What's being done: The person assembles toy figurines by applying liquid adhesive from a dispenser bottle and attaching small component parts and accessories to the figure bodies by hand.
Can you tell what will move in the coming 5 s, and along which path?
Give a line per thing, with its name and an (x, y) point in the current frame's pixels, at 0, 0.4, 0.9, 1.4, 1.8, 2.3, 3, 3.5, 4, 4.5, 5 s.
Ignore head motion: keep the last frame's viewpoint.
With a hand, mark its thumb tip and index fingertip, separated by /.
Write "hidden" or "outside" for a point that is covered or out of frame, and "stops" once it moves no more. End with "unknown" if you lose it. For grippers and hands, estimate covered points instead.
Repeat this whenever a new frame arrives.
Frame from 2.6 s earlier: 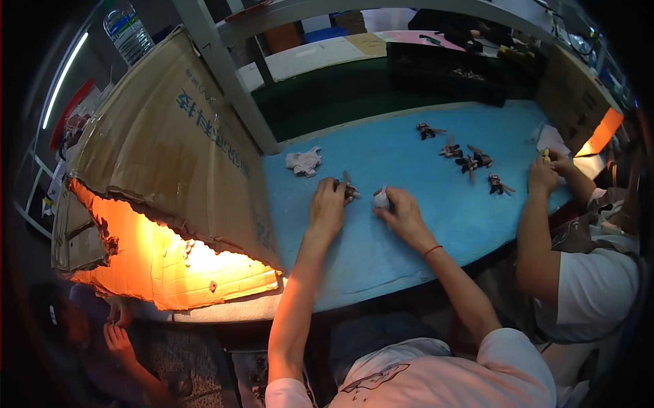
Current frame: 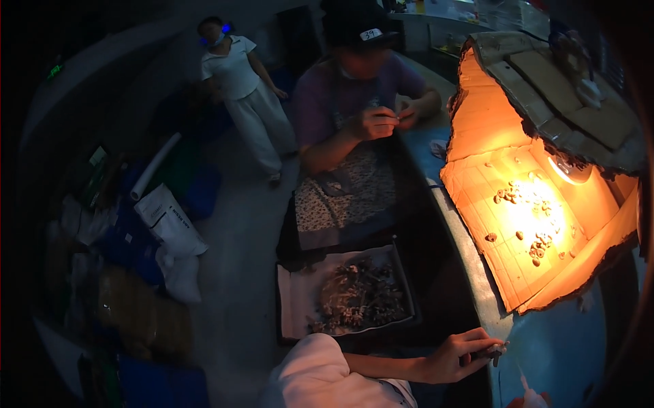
translucent glue bottle with long nozzle: (533, 399) (530, 394) outside outside outside outside outside outside outside outside outside
toy figurine with sword: (494, 351) (491, 353) (476, 351) (477, 358) (476, 356) (475, 358) (474, 358) (473, 359) (475, 364) (471, 363) (466, 365)
left hand: (488, 358)/(504, 342) (483, 365)/(500, 346) (470, 357)/(485, 339) (468, 361)/(486, 345) (466, 358)/(486, 342) (465, 357)/(484, 344) (464, 359)/(484, 345) (470, 357)/(482, 346) (474, 363)/(487, 353) (469, 361)/(482, 352) (463, 366)/(476, 354)
right hand: outside/(536, 406) (520, 407)/(531, 405) outside outside outside outside outside outside outside outside outside

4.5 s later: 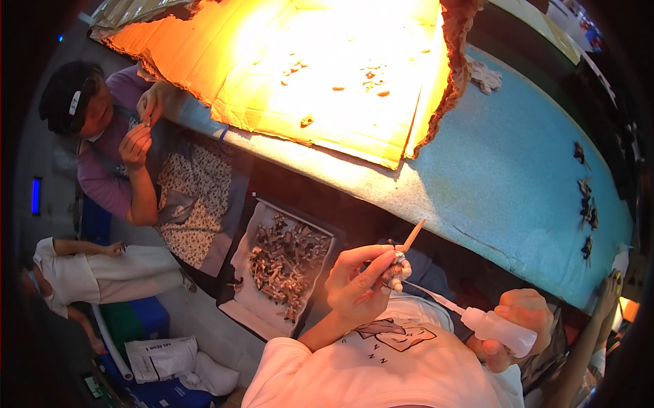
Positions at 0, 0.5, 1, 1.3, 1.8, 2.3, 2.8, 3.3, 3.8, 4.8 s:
translucent glue bottle with long nozzle: (501, 330) (508, 320) (502, 319) (504, 318) (502, 324) (490, 327) (494, 322) (496, 322) (495, 320) (536, 277)
toy figurine with sword: (395, 269) (406, 268) (404, 268) (402, 267) (390, 268) (389, 267) (396, 270) (398, 270) (392, 267) (194, 166)
left hand: (394, 265)/(394, 251) (396, 268)/(393, 253) (398, 268)/(393, 254) (399, 269)/(393, 253) (397, 267)/(392, 248) (396, 266)/(392, 248) (400, 273)/(395, 250) (400, 273)/(395, 250) (398, 272)/(392, 249) (211, 161)/(209, 157)
right hand: (469, 348)/(496, 320) (481, 341)/(511, 303) (470, 340)/(499, 310) (479, 340)/(506, 306) (483, 346)/(507, 309) (457, 347)/(486, 314) (463, 342)/(490, 310) (468, 340)/(498, 310) (464, 338)/(493, 306) (557, 278)/(534, 274)

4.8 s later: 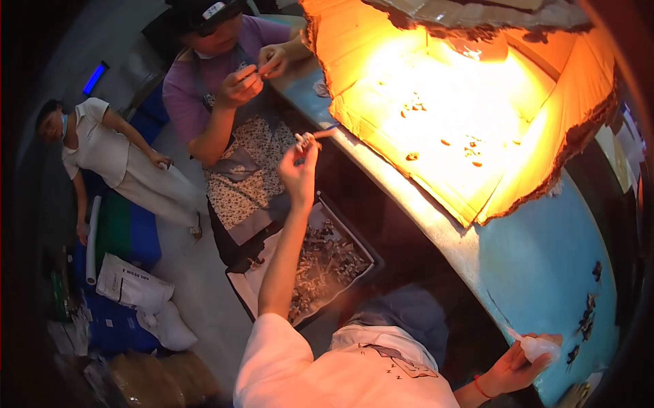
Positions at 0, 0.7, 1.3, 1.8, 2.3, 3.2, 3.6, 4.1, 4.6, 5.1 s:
translucent glue bottle with long nozzle: (536, 349) (534, 340) (547, 366) (540, 395) (540, 383) hidden hidden hidden (536, 341) (515, 367)
toy figurine with sword: (307, 142) (321, 104) hidden hidden hidden (321, 102) stops
toy figurine with sword: hidden hidden hidden hidden hidden hidden (528, 291) (477, 298) (452, 298) (446, 297)
bunch of toy figurines: (588, 317) (588, 317) (588, 317) (587, 322) (553, 271) (547, 238) (541, 251) stops
left hand: (313, 146)/(311, 141) (319, 112)/(309, 106) (528, 302)/(540, 305) (579, 339)/(594, 334) (545, 291)/(565, 296) (570, 263)/(565, 260) (524, 286)/(526, 292) (470, 306)/(476, 303) (446, 320)/(451, 306) (438, 303)/(448, 287)
right hand: (553, 353)/(536, 346) (527, 352)/(548, 341) (557, 373)/(548, 365) (544, 403)/(537, 394) (545, 391)/(541, 383) (568, 347)/(550, 356) (568, 343)/(547, 354) (564, 334)/(542, 345) (552, 349)/(546, 331) (509, 375)/(516, 359)

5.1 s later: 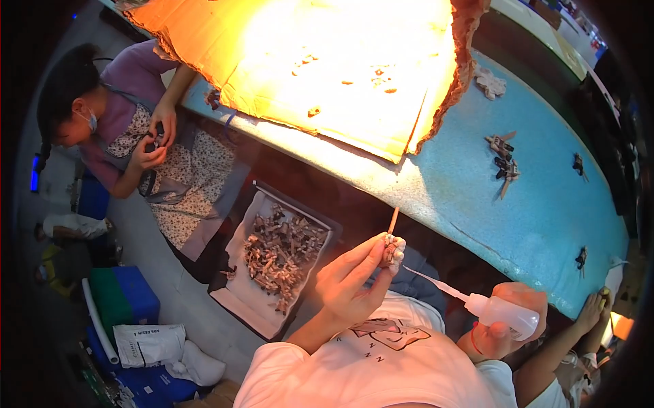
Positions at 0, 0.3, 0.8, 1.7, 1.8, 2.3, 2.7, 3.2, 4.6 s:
translucent glue bottle with long nozzle: (504, 315) (490, 311) (484, 311) (480, 314) (481, 314) (501, 304) (495, 318) (488, 326) (491, 323)
toy figurine with sword: (391, 251) (387, 247) (388, 248) (384, 251) (384, 250) (390, 262) (392, 266) (387, 267) (380, 266)
left hand: (386, 259)/(387, 241) (378, 255)/(379, 234) (376, 256)/(375, 234) (374, 258)/(377, 238) (374, 258)/(377, 238) (380, 262)/(380, 246) (383, 267)/(379, 250) (380, 266)/(376, 250) (377, 273)/(376, 255)
right hand: (494, 334)/(504, 301) (470, 335)/(492, 300) (453, 328)/(481, 298) (450, 332)/(477, 302) (454, 332)/(480, 301) (497, 324)/(502, 292) (472, 342)/(497, 305) (454, 346)/(486, 312) (468, 344)/(494, 307)

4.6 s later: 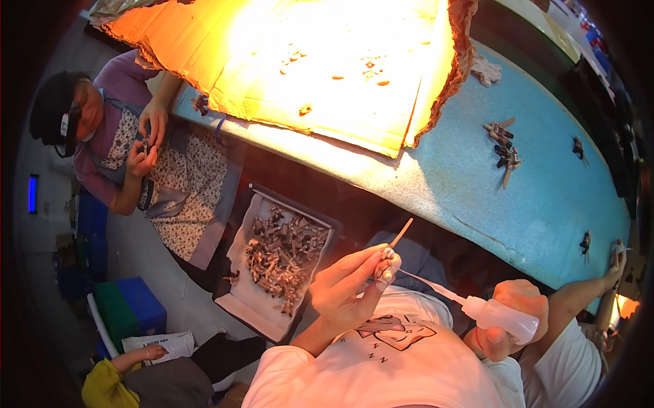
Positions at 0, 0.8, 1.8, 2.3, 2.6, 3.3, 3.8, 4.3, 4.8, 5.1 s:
translucent glue bottle with long nozzle: (502, 318) (487, 326) (491, 321) (483, 327) (488, 322) (518, 295) (544, 256) (539, 245) (484, 145) (472, 133)
toy figurine with sword: (387, 266) (390, 262) (387, 264) (383, 267) (382, 265) (395, 271) (394, 273) (383, 267) (348, 250) (335, 243)
left hand: (384, 273)/(383, 255) (384, 272)/(383, 252) (387, 278)/(383, 258) (383, 277)/(381, 255) (383, 276)/(381, 256) (383, 276)/(379, 260) (385, 275)/(379, 262) (378, 272)/(373, 256) (353, 263)/(349, 245) (343, 259)/(335, 245)
right hand: (479, 341)/(504, 302) (463, 348)/(486, 312) (462, 340)/(492, 306) (448, 345)/(479, 315) (454, 343)/(483, 310) (533, 301)/(514, 283) (549, 271)/(544, 244) (538, 262)/(538, 228) (477, 155)/(486, 144) (480, 158)/(489, 141)

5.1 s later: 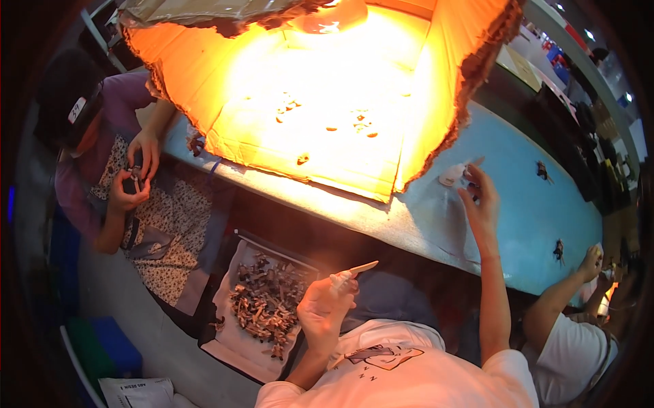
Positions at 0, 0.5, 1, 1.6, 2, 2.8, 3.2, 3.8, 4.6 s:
toy figurine with sword: (340, 283) (319, 285) (303, 278) (364, 285) (379, 287) (391, 288) (397, 287) (404, 288) (415, 300)
small gray oval toy part: (331, 129) (331, 129) (333, 155) (402, 273) (403, 290) (402, 288) (405, 287) (412, 287) hidden
left hand: (349, 296)/(341, 284) (329, 299)/(319, 283) (316, 295)/(303, 273) (369, 295)/(360, 269) (376, 290)/(376, 276) (379, 294)/(379, 274) (383, 292)/(390, 275) (401, 302)/(402, 271) (412, 311)/(422, 284)
right hand: (459, 195)/(466, 180) (353, 151)/(345, 143) (336, 152)/(333, 146) (409, 273)/(400, 259) (411, 291)/(403, 276) (408, 290)/(408, 277) (409, 292)/(413, 279) (415, 295)/(422, 279) (433, 307)/(440, 283)

